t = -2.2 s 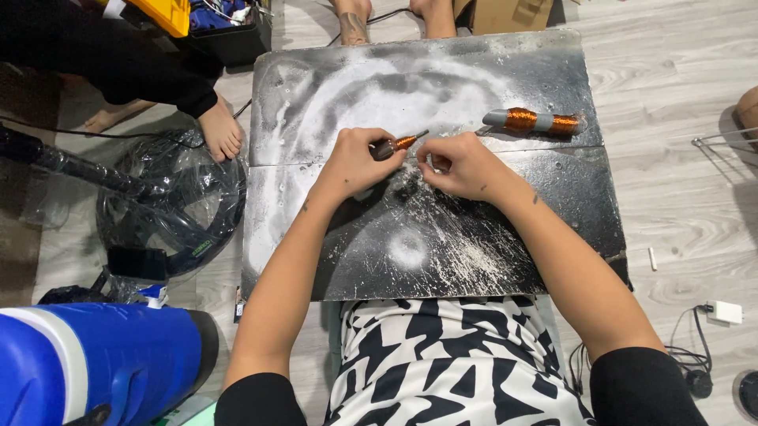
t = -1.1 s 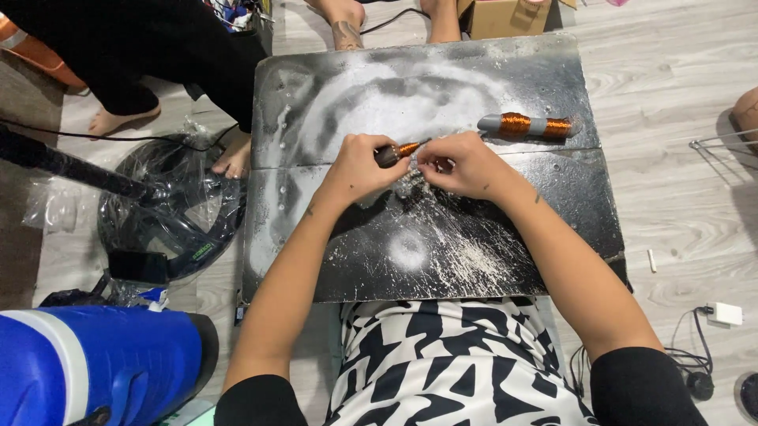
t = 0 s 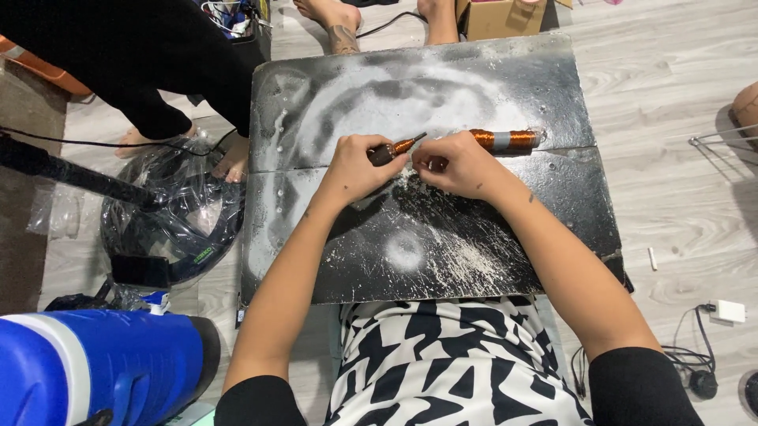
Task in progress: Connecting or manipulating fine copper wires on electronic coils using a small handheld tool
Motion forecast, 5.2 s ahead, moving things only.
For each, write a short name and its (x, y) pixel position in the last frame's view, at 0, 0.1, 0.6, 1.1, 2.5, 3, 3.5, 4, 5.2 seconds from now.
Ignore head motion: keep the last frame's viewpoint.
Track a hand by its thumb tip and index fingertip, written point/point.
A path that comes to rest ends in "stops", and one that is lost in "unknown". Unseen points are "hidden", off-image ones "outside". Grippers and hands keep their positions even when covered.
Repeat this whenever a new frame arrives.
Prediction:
small dark-handled tool wound with copper wire: (394, 149) (395, 149) (409, 183) (403, 161) (407, 183) (397, 157) (396, 163) (397, 165) (397, 177)
left hand: (406, 158)/(393, 152) (405, 157)/(395, 152) (411, 191)/(407, 182) (410, 171)/(399, 166) (408, 193)/(407, 185) (403, 168)/(394, 158) (400, 173)/(398, 165) (404, 180)/(392, 171) (392, 198)/(393, 188)

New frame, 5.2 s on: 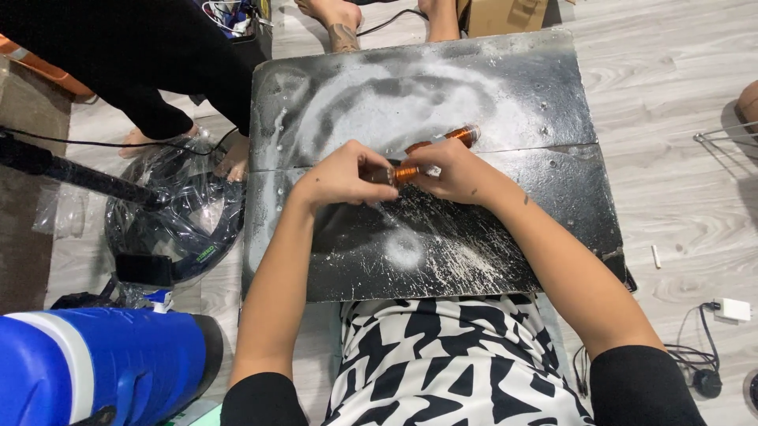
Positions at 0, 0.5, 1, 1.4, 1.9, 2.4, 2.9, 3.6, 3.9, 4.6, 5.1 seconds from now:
small dark-handled tool wound with copper wire: (398, 174) (405, 195) (391, 150) (405, 193) (397, 161) (401, 184) (393, 159) (374, 131) (342, 113) (191, 89) (326, 102)
gray pipe spool wound with copper wire: (448, 140) (448, 140) (448, 140) (448, 140) (448, 140) (448, 140) (448, 140) (419, 154) (441, 136) (518, 98) (514, 100)
left hand: (392, 196)/(393, 185) (396, 211)/(395, 208) (390, 171)/(387, 173) (399, 209)/(399, 207) (396, 181)/(388, 180) (394, 201)/(397, 197) (391, 179)/(389, 175) (383, 139)/(377, 137) (353, 123)/(346, 121) (206, 88)/(205, 95) (336, 106)/(336, 108)
right hand: (413, 176)/(406, 172) (412, 174)/(412, 172) (411, 169)/(408, 169) (411, 167)/(407, 165) (415, 179)/(412, 178) (413, 167)/(408, 167) (411, 177)/(404, 175) (429, 165)/(416, 143) (445, 146)/(440, 126) (519, 112)/(515, 86) (492, 129)/(484, 79)

